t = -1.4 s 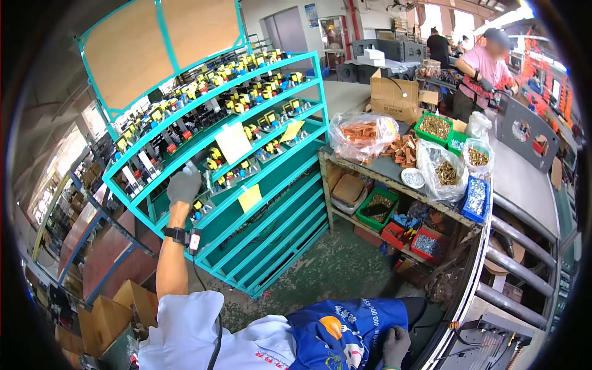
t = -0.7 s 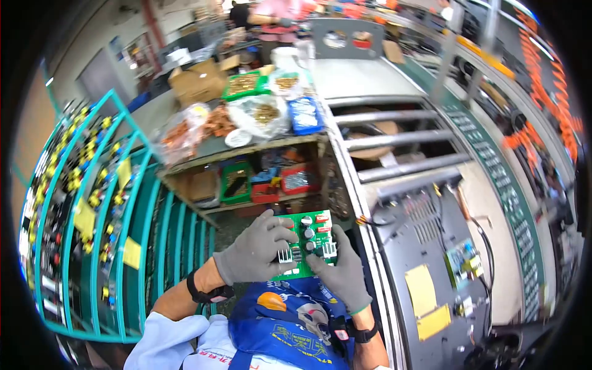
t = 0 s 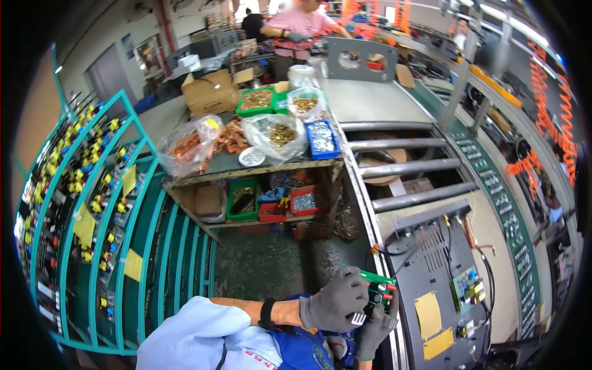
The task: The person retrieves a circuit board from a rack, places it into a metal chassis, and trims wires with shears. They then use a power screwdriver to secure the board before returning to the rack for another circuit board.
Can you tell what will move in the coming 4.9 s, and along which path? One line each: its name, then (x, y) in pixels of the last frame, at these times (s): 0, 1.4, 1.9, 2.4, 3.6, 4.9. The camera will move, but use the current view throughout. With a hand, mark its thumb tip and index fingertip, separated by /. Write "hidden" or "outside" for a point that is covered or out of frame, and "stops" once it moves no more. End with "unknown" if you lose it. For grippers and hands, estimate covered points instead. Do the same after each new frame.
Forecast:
green circuit board with red capacitors: (381, 294) (330, 281) (323, 283) (359, 284) (414, 330) (430, 320)
green circuit board with red capacitors: (366, 280) (151, 248) hidden hidden hidden hidden
left hand: (360, 316)/(359, 309) (147, 239)/(146, 242) (153, 242)/(139, 245) (347, 278)/(354, 262) (427, 323)/(433, 317) (425, 316)/(447, 307)
right hand: (378, 305)/(392, 289) (333, 280)/(335, 265) (323, 282)/(331, 269) (345, 302)/(379, 277) (412, 342)/(433, 336) (433, 351)/(444, 338)

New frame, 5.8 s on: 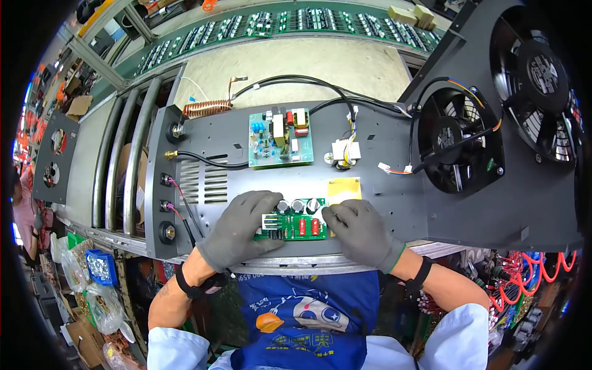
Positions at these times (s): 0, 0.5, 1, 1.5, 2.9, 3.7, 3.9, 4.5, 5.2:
green circuit board with red capacitors: (293, 220) (295, 219) (295, 218) (293, 219) (290, 220) (290, 220) (290, 220) (322, 221) (323, 218)
teal-handled needle-nose pliers: hidden hidden hidden hidden hidden hidden hidden (354, 300) (325, 270)
left hand: (276, 241)/(281, 198) (278, 242)/(282, 198) (278, 241)/(269, 222) (279, 246)/(281, 199) (244, 245)/(255, 223) (242, 246)/(248, 222) (258, 244)/(245, 201) (306, 243)/(302, 211) (311, 236)/(303, 210)
right hand: (337, 232)/(326, 212) (340, 231)/(325, 211) (340, 245)/(328, 220) (333, 252)/(327, 223) (398, 290)/(402, 280) (456, 257)/(456, 259) (451, 269)/(451, 270) (352, 318)/(342, 301) (326, 276)/(308, 278)

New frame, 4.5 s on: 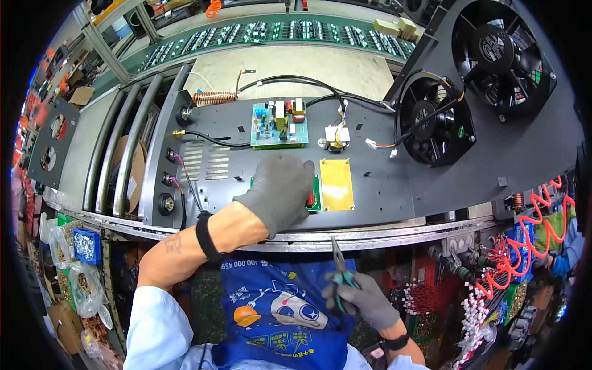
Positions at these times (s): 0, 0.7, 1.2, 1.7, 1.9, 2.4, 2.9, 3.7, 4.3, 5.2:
green circuit board with red capacitors: (312, 195) (313, 194) (313, 194) (311, 193) (310, 193) (310, 192) (309, 192) (312, 194) (313, 201) (284, 193)
teal-handled needle-nose pliers: (343, 274) (314, 240) (317, 239) (319, 239) (323, 239) (320, 253) (330, 240) (340, 227) (333, 240) (261, 244)
left hand: (298, 212)/(295, 181) (302, 208)/(296, 182) (302, 210)/(298, 182) (306, 206)/(302, 180) (306, 206)/(302, 183) (311, 207)/(302, 182) (308, 206)/(299, 184) (299, 201)/(298, 176) (304, 201)/(302, 180) (248, 204)/(246, 178)
right hand: (343, 290)/(331, 277) (315, 244)/(298, 248) (318, 243)/(301, 251) (321, 243)/(300, 248) (324, 243)/(306, 249) (319, 262)/(298, 261) (335, 247)/(315, 256) (350, 231)/(337, 249) (338, 259)/(318, 260) (265, 264)/(245, 259)

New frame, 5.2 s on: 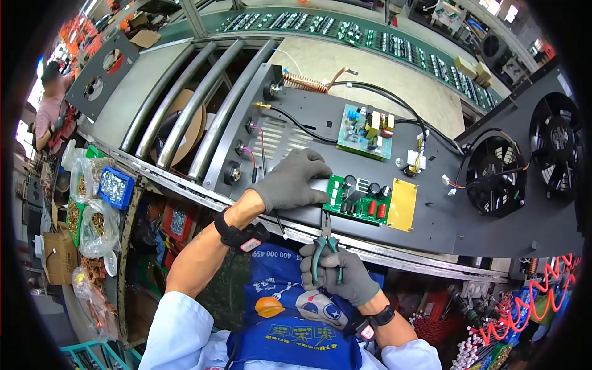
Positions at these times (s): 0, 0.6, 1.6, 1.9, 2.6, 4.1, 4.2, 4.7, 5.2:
teal-handled needle-nose pliers: (327, 241) (325, 243) (437, 251) (427, 253) (430, 258) (432, 202) (434, 203) (453, 204) (456, 177)
green circuit board with white connectors: hidden hidden (354, 28) (354, 28) (364, 28) (419, 208) (423, 209) (422, 207) (417, 205)
left hand: (323, 199)/(326, 174) (322, 200)/(320, 179) (326, 123)/(318, 111) (335, 43)/(323, 41) (355, 29)/(352, 34) (412, 234)/(424, 182) (413, 233)/(425, 183) (412, 227)/(424, 181) (408, 228)/(419, 180)
right hand: (325, 262)/(304, 252) (323, 266)/(308, 255) (420, 255)/(426, 238) (420, 254)/(422, 242) (417, 249)/(424, 237) (426, 213)/(426, 209) (428, 212)/(428, 210) (446, 208)/(450, 204) (439, 178)/(442, 171)

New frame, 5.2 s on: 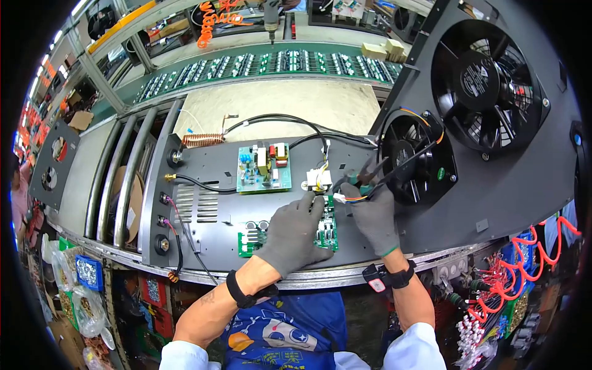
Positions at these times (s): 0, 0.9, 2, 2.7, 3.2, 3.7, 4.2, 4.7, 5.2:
teal-handled needle-nose pliers: (362, 180) (318, 172) (349, 183) (363, 240) (370, 254) (375, 260) (335, 269) (330, 269) (325, 275)
green circuit board with white connectors: (325, 225) (314, 225) (317, 224) (317, 225) (318, 224) (318, 227) (314, 224) (311, 226) (309, 227)
left hand: (326, 249)/(320, 200) (315, 256)/(310, 233) (315, 254)/(317, 233) (312, 255)/(318, 232) (311, 253)/(318, 231) (309, 254)/(317, 232) (294, 251)/(309, 231) stops
right hand: (340, 190)/(344, 181) (303, 186)/(307, 186) (338, 187)/(341, 179) (349, 240)/(356, 230) (353, 251)/(357, 239) (351, 258)/(357, 244) (313, 265)/(319, 251) stops

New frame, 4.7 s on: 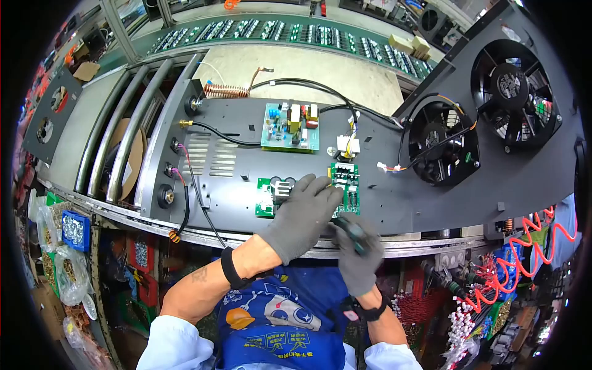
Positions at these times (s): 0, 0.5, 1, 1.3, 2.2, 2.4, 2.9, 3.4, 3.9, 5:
teal-handled needle-nose pliers: (357, 236) (355, 240) (327, 274) (332, 257) (342, 249) (342, 246) (337, 249) (332, 252) (322, 253) (398, 227)
left hand: (321, 214)/(340, 195) (321, 213)/(338, 194) (322, 215)/(338, 200) (340, 202)/(352, 187) (336, 204)/(349, 189) (334, 205)/(348, 189) (333, 205)/(346, 189) (330, 206)/(344, 191) (332, 207)/(345, 192) (333, 223)/(345, 193)
right hand: (339, 232)/(345, 220) (341, 232)/(348, 218) (323, 281)/(312, 277) (327, 265)/(312, 267) (343, 257)/(321, 258) (343, 257)/(322, 257) (328, 265)/(323, 264) (327, 263)/(317, 262) (319, 257)/(308, 257) (380, 222)/(386, 212)

